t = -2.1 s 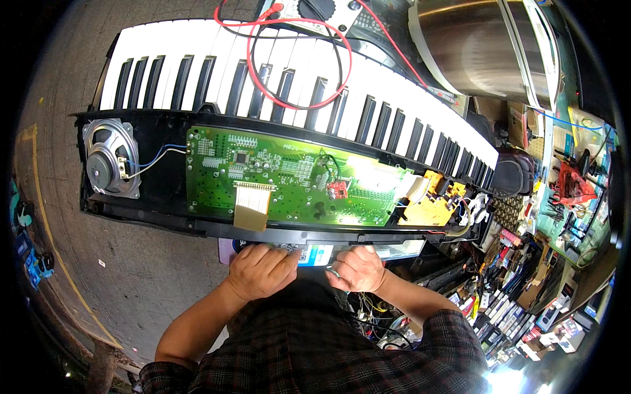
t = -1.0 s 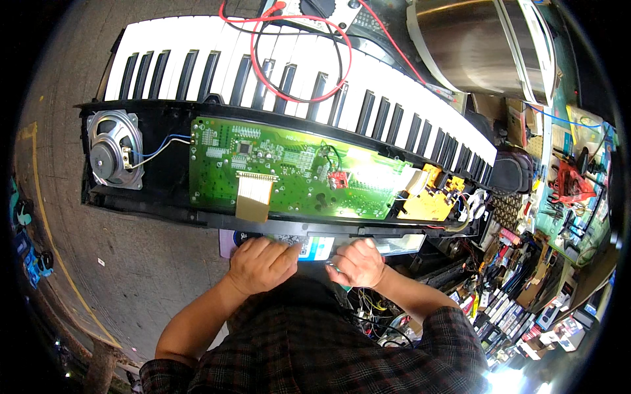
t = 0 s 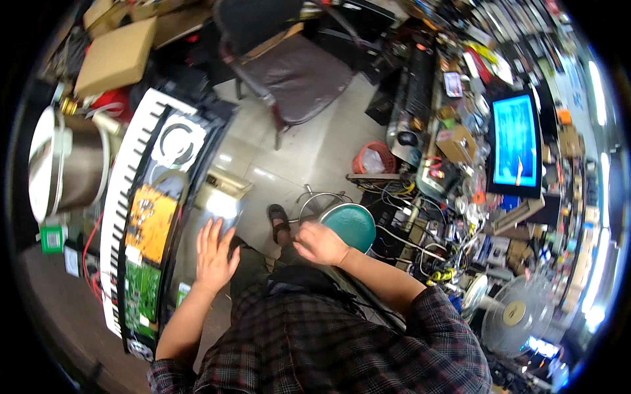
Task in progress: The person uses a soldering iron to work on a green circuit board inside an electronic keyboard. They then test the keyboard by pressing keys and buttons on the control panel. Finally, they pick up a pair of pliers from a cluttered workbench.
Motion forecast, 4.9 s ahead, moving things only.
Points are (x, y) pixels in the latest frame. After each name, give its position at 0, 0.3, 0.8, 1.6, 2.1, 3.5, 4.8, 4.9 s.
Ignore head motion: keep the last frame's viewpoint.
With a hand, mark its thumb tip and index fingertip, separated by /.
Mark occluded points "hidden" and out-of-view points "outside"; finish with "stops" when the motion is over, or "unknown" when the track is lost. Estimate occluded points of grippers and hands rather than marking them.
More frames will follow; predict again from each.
left hand: (235, 252)/(231, 232) (227, 253)/(226, 235) (233, 255)/(232, 238) (320, 140)/(318, 130) (248, 147)/(248, 140) outside outside outside
right hand: (296, 248)/(299, 240) (315, 251)/(319, 246) (332, 232)/(335, 228) (381, 165)/(377, 157) (361, 111)/(362, 115) (423, 12)/(426, 12) stops

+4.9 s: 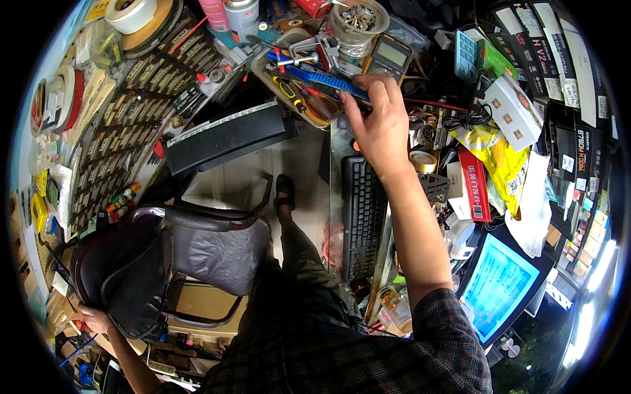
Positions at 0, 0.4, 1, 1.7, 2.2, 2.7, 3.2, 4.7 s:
blue utility knife: (331, 83) (329, 94) (357, 112) (203, 250) (214, 197) (224, 197) (241, 170) (304, 93)
clear-handled tester screwdriver: hidden hidden (321, 77) (321, 77) (321, 77) (328, 81) (367, 129) (368, 156)
left hand: (81, 305)/(72, 302) (81, 305)/(72, 301) (83, 305)/(74, 300) (209, 252)/(233, 234) (229, 204)/(220, 208) (235, 199)/(222, 205) (257, 179)/(259, 180) (348, 94)/(355, 115)
right hand: (345, 97)/(358, 79) (347, 119)/(362, 97) (379, 139)/(377, 131) (243, 266)/(241, 250) (348, 108)/(358, 104) (344, 97)/(356, 95) (388, 152)/(381, 152) (395, 184)/(384, 179)

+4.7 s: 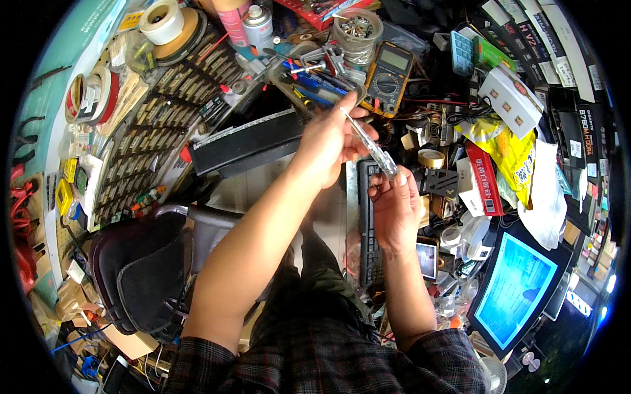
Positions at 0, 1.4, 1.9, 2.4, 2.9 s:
clear-handled tester screwdriver: (373, 148) (183, 356) (228, 374) outside outside
left hand: (352, 94)/(362, 115) (167, 361)/(160, 348) (253, 380)/(254, 374) (287, 386)/(281, 382) (292, 387)/(285, 386)
right hand: (401, 175)/(392, 172) (208, 342)/(202, 334) (230, 371)/(226, 365) outside outside

